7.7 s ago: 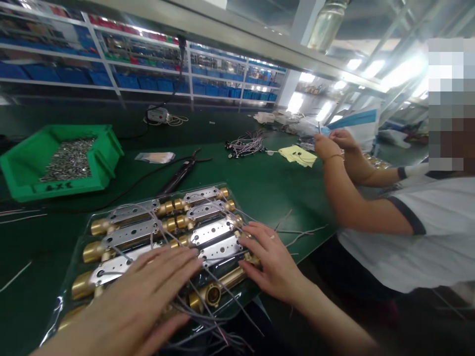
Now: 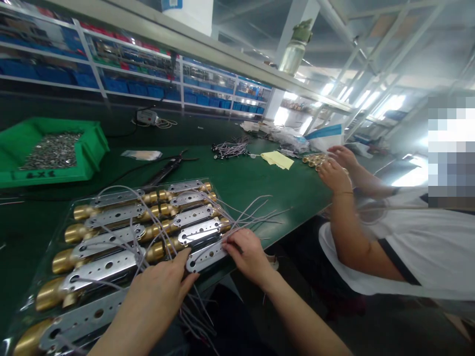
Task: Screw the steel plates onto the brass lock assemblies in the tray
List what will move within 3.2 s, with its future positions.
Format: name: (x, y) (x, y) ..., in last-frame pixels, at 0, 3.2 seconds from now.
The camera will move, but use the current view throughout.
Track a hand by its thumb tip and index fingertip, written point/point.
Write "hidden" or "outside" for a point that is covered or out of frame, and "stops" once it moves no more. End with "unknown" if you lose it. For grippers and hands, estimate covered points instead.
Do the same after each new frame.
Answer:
left hand: (187, 270)/(185, 253) (48, 210)/(55, 214)
right hand: (225, 243)/(227, 247) (168, 165)/(177, 167)

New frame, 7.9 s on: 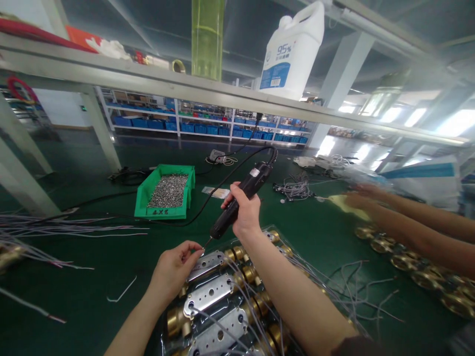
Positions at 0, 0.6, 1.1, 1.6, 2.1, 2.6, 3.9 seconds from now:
black electric screwdriver: (239, 201) (238, 201) (237, 201) (236, 199) (228, 199) (219, 198) (225, 201)
left hand: (201, 249)/(198, 253) (204, 254)/(201, 259) (204, 253)/(201, 258) (214, 251)/(214, 254) (205, 259)/(204, 254) (190, 277)/(184, 266) (189, 277)/(184, 268)
right hand: (232, 184)/(236, 183) (229, 187)/(230, 183) (228, 187)/(231, 185) (220, 191)/(226, 189) (210, 198)/(217, 195) (201, 204)/(208, 196) (208, 205)/(212, 199)

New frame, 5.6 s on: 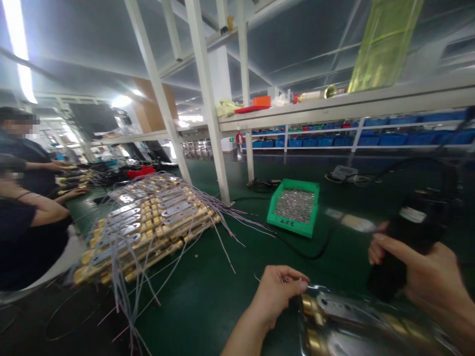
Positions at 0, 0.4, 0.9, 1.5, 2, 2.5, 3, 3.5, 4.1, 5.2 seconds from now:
black electric screwdriver: hidden (392, 245) (432, 262) (423, 264) (412, 263) (411, 263) (391, 261) (380, 261) (355, 256) (351, 263)
handful of small screws: hidden hidden (319, 302) (319, 300) (319, 302) (319, 303) hidden hidden hidden (266, 277)
left hand: (306, 278)/(304, 280) (306, 279)/(290, 297) (325, 307)/(316, 297) (323, 304)/(315, 295) (324, 313)/(324, 309) (322, 309)/(317, 301) (317, 308)/(317, 304) (319, 311)/(307, 294) (308, 305)/(305, 305) (271, 260)/(275, 254)

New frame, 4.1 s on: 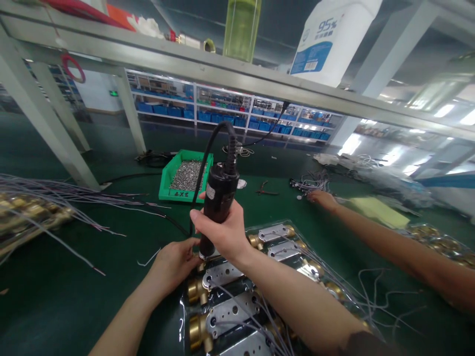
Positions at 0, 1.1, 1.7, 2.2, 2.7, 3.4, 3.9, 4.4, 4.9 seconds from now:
black electric screwdriver: (217, 206) (215, 212) (215, 211) (232, 203) (248, 196) (246, 197) (235, 199) (226, 191) (215, 192)
handful of small screws: hidden (154, 254) hidden hidden (202, 245) (199, 246) hidden hidden hidden
left hand: (197, 256)/(195, 257) (161, 234)/(166, 226) (196, 242)/(191, 252) unknown
right hand: (190, 212)/(200, 203) (184, 230)/(195, 216) (189, 224)/(196, 212) unknown

